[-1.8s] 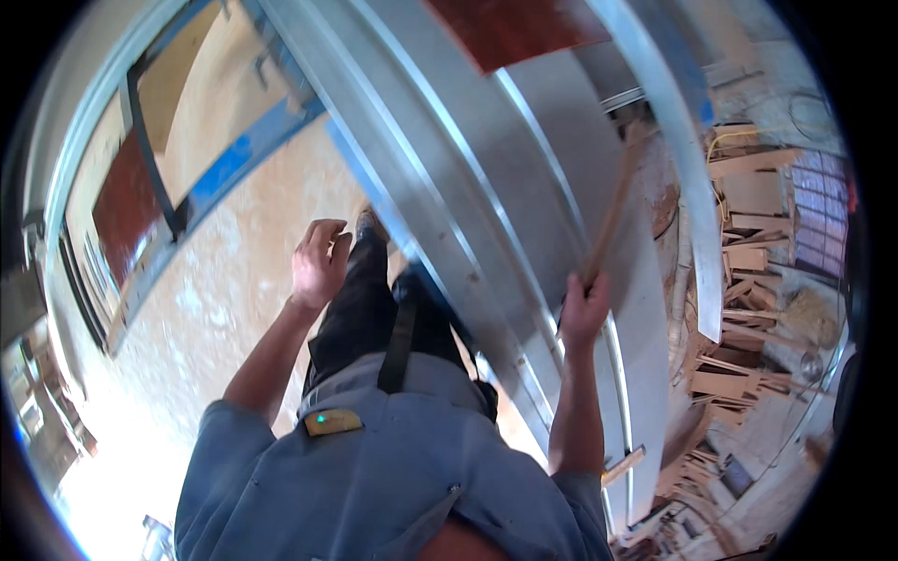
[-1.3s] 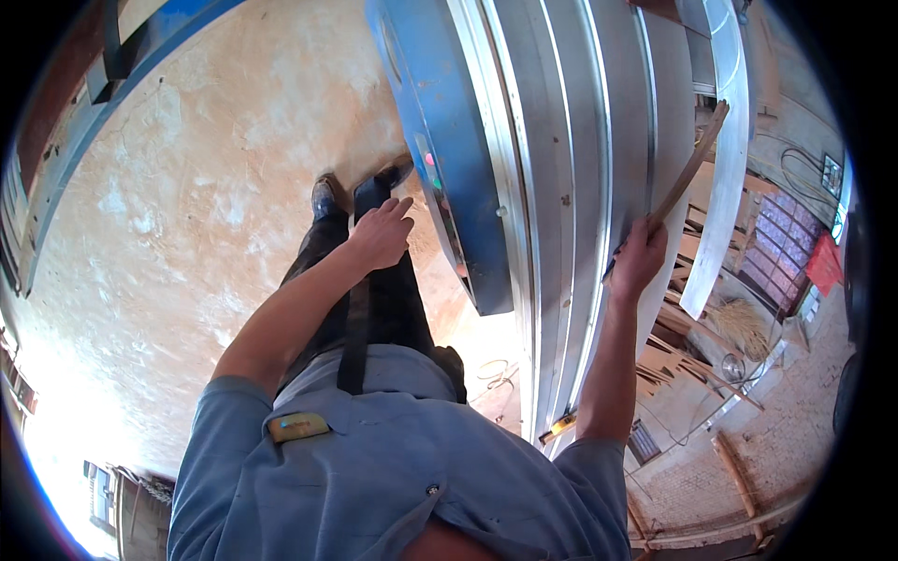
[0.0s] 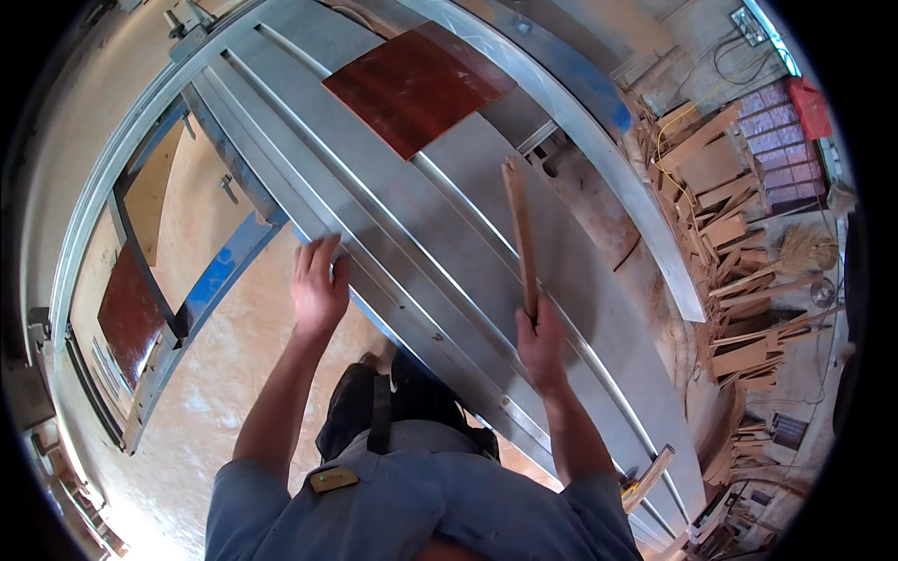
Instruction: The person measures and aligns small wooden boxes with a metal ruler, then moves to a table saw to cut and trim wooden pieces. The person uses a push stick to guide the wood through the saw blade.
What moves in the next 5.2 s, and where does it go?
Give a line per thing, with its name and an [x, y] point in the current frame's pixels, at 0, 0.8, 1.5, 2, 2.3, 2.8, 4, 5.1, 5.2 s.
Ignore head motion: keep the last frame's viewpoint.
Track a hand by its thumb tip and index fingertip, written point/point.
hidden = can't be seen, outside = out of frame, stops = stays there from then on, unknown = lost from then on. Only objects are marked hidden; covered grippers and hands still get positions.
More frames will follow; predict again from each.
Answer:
wooden push stick: [522, 241] [540, 149] [532, 135] [519, 120] [513, 115] [510, 112] [508, 110] stops
glossy red-brown wooden board: [414, 88] [422, 75] [420, 68] [405, 59] [399, 55] [396, 54] stops
left hand: [343, 259]/[339, 237] [410, 158]/[402, 134] [410, 160]/[412, 140] [397, 147]/[402, 127] [393, 142]/[395, 123] [388, 139]/[393, 120] [387, 136]/[389, 117] stops
right hand: [521, 312]/[531, 302] [572, 203]/[577, 192] [577, 177]/[576, 166] [562, 160]/[562, 150] [556, 154]/[556, 144] [552, 150]/[553, 141] [549, 147]/[550, 138] stops

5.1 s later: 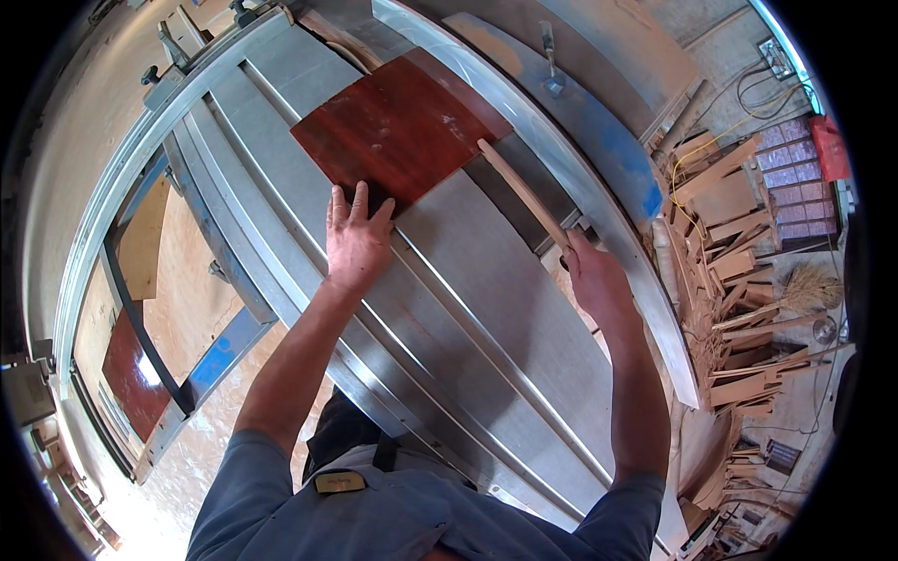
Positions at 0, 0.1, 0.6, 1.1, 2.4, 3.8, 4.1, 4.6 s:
wooden push stick: [528, 195] [527, 195] [522, 190] [520, 185] [507, 159] [481, 124] [473, 114] [461, 104]
glossy red-brown wooden board: [398, 128] [399, 128] [397, 123] [393, 122] [381, 109] [356, 94] [349, 88] [339, 80]
left hand: [388, 223]/[390, 199] [387, 222]/[390, 198] [383, 220]/[385, 195] [381, 215]/[383, 191] [366, 198]/[371, 174] [347, 174]/[352, 151] [341, 166]/[346, 144] [330, 156]/[339, 136]
right hand: [568, 250]/[571, 233] [567, 250]/[570, 232] [566, 244]/[569, 228] [565, 236]/[567, 223] [557, 203]/[558, 194] [532, 154]/[536, 153] [525, 142]/[527, 141] [512, 129]/[515, 131]

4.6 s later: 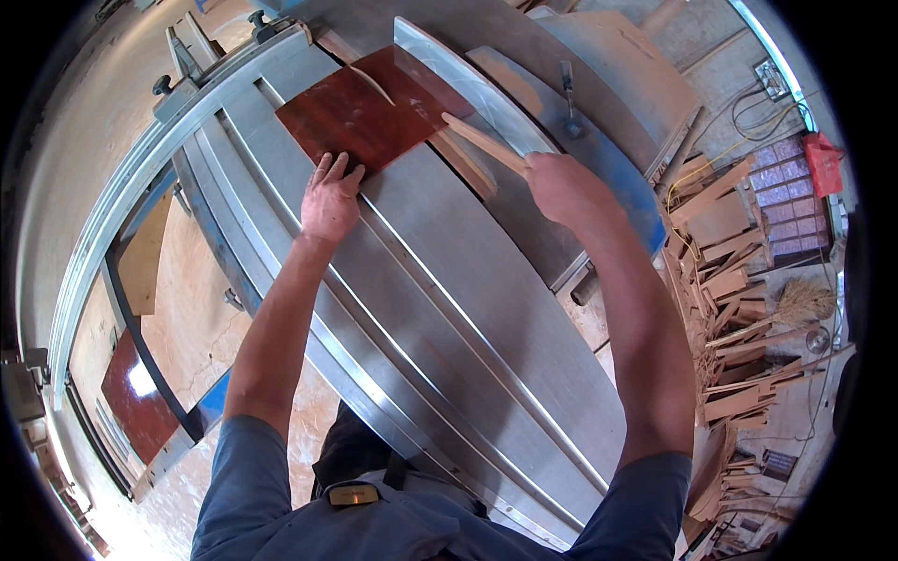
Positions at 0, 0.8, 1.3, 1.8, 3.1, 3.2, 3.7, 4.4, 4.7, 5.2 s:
wooden push stick: [488, 144] [476, 129] [472, 125] [468, 120] [458, 106] [455, 104] [423, 66] [403, 26] [434, 190] [412, 270]
glossy red-brown wooden board: [368, 111] [357, 100] [351, 97] [347, 95] [329, 96] [328, 96] [328, 98] [319, 131] stops
narrow red-brown wooden piece: hidden hidden hidden hidden [386, 61] [382, 60] [353, 39] [333, 23] stops
left hand: [352, 186]/[361, 166] [346, 166]/[355, 151] [366, 152]/[355, 152] [363, 146]/[353, 149] [350, 134]/[341, 136] [349, 136]/[340, 137] [352, 138]/[342, 138] [352, 188]/[339, 173] [324, 193]/[323, 189] [237, 134]/[238, 124]
right hand: [537, 173]/[538, 173] [520, 153]/[521, 150] [519, 149]/[524, 151] [514, 144]/[518, 147] [502, 130]/[505, 127] [498, 127]/[501, 126] [467, 81]/[473, 87] [439, 44]/[453, 54] [461, 263]/[475, 266] [427, 343]/[437, 344]

